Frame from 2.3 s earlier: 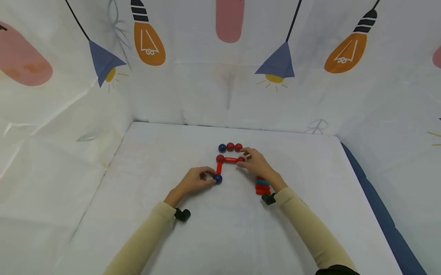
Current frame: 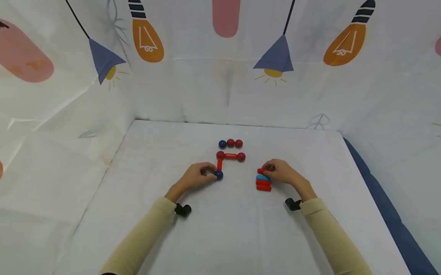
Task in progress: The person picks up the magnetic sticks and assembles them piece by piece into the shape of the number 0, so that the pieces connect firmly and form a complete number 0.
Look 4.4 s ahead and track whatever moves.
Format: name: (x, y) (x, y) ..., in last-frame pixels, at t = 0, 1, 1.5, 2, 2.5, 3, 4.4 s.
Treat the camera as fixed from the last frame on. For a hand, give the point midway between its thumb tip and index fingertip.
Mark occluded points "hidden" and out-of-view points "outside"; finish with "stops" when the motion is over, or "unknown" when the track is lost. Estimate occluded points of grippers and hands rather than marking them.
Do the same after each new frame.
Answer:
red magnetic stick: (264, 171) (241, 173) (233, 179) (230, 184) (228, 185) stops
right hand: (265, 172) (240, 174) (232, 182) (228, 186) (227, 187) (226, 186) (227, 192)

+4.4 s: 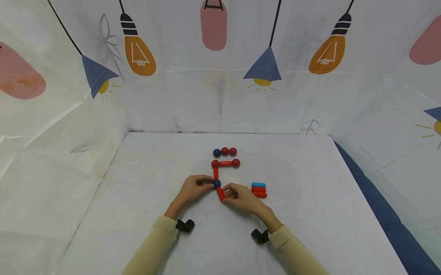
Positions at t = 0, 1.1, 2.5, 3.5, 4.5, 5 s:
red magnetic ball: (233, 151) (233, 151) (233, 151) (232, 152) (233, 161) (222, 191)
right hand: (222, 199) (218, 199) (234, 151) (233, 152) (234, 163) (222, 193)

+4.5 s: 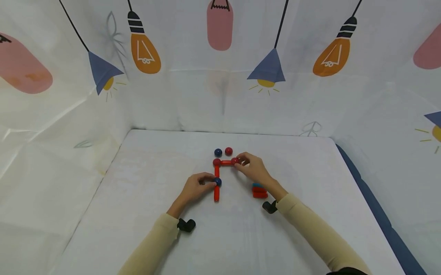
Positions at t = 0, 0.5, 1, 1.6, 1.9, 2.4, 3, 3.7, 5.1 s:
red magnetic ball: (235, 161) (223, 190) (217, 205) stops
right hand: (236, 162) (224, 193) (217, 208) (218, 208) (217, 207) (218, 205) (227, 201) (254, 182) (264, 186)

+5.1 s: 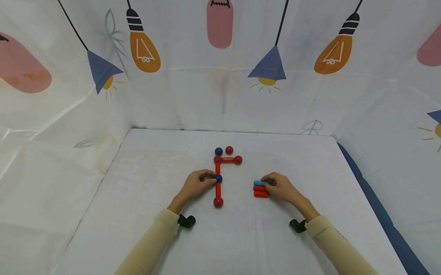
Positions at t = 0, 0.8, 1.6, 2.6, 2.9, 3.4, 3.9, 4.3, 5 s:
light blue magnetic stick: (260, 183) (260, 182) (243, 190) (233, 202) stops
right hand: (265, 185) (264, 184) (246, 193) (236, 205) (233, 204) (232, 204) (234, 199) (237, 180) (237, 156)

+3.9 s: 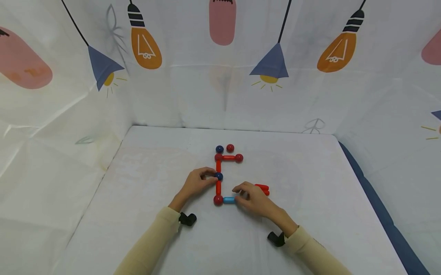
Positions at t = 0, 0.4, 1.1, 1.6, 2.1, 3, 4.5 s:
dark blue magnetic ball: (220, 149) (220, 149) (220, 149) (220, 149) (220, 149) (219, 149) (227, 166)
right hand: (235, 197) (238, 179) (238, 154) (232, 145) (221, 145) (219, 148) (228, 166)

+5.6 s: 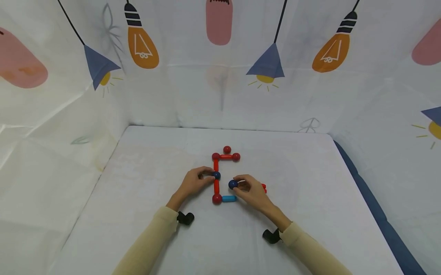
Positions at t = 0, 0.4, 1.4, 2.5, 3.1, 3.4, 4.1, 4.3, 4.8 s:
dark blue magnetic ball: (233, 184) (239, 193) (241, 198) (242, 199) (242, 198) (243, 198) (240, 198) stops
left hand: (214, 177) (214, 177) (214, 177) (213, 177) (217, 192) (220, 202) (216, 200) stops
right hand: (234, 187) (240, 195) (243, 200) (244, 202) (244, 201) (245, 201) (242, 200) (241, 200) (253, 185)

